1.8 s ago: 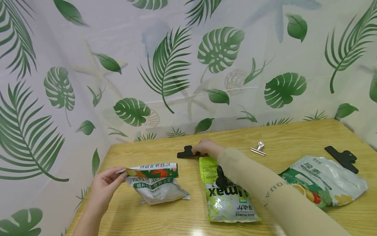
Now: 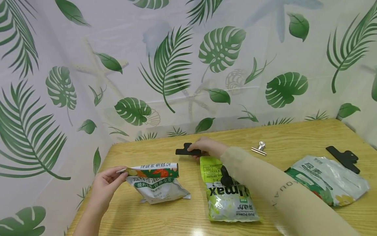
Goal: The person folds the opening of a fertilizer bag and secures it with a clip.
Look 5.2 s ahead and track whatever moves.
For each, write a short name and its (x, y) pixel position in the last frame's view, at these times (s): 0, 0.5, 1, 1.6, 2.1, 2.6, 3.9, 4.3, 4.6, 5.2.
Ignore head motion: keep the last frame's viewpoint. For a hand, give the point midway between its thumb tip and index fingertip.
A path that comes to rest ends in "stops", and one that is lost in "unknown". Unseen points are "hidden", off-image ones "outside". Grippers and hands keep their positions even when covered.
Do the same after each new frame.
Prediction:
black plastic bag clip: (188, 150) (189, 150) (189, 148) (186, 149) (185, 152) (182, 154) (176, 154) (175, 153) (174, 154) (172, 159)
right hand: (195, 149) (195, 148) (195, 144) (193, 146) (191, 147) (188, 148) (181, 147) (179, 145) (178, 146) (178, 150)

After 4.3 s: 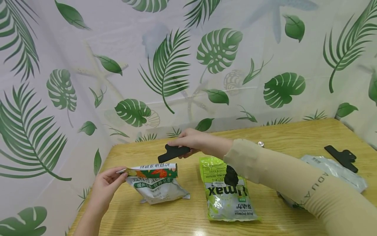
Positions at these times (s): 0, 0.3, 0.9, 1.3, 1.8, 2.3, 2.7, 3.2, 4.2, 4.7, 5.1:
black plastic bag clip: (174, 153) (173, 154) (171, 159) (169, 156) (165, 155) (155, 160) (152, 163) (151, 165) (148, 160) (145, 160) (144, 164)
right hand: (178, 145) (177, 146) (177, 150) (175, 148) (173, 145) (162, 150) (159, 155) (159, 158) (156, 154) (155, 155) (154, 158)

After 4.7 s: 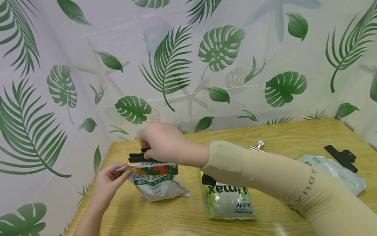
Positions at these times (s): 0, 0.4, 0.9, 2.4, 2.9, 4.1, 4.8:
black plastic bag clip: (145, 157) (145, 162) (146, 164) (147, 165) stops
right hand: (156, 153) (155, 156) (155, 156) (155, 158) stops

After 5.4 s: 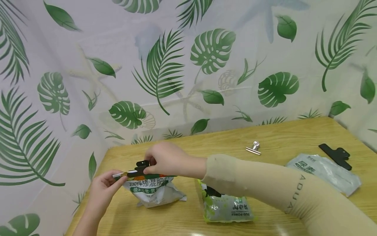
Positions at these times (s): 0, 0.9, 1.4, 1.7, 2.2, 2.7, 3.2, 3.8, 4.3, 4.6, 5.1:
black plastic bag clip: (143, 170) (142, 170) (142, 170) (142, 169) (144, 167) (145, 165) (146, 164) (145, 165) (145, 165) (146, 163) (146, 162)
left hand: (139, 171) (139, 172) (139, 172) (139, 172) (141, 172) (144, 175) (145, 176) stops
right hand: (156, 166) (165, 164) (167, 167) (169, 167) (171, 167) (171, 166) (172, 166) (174, 168) (175, 171) stops

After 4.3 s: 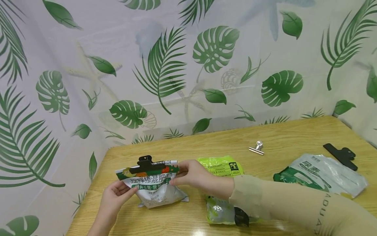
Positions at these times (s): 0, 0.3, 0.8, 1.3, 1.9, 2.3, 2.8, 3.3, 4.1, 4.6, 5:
black plastic bag clip: (146, 165) (147, 164) (148, 162) (149, 160) (150, 156) (153, 154) (156, 156) (160, 157) (162, 159) stops
left hand: (147, 178) (147, 178) (148, 178) (148, 177) (150, 174) (151, 172) (151, 174) (151, 173) (153, 173) stops

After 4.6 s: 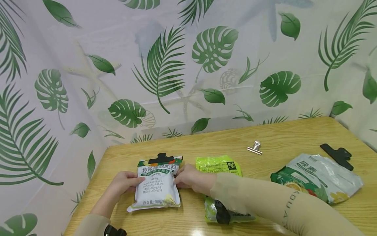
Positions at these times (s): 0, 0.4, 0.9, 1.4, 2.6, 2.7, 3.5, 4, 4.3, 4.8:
right hand: (181, 175) (181, 175) (181, 176) (181, 176) (181, 175) (180, 176) (181, 174) (184, 172) (189, 168) (201, 171)

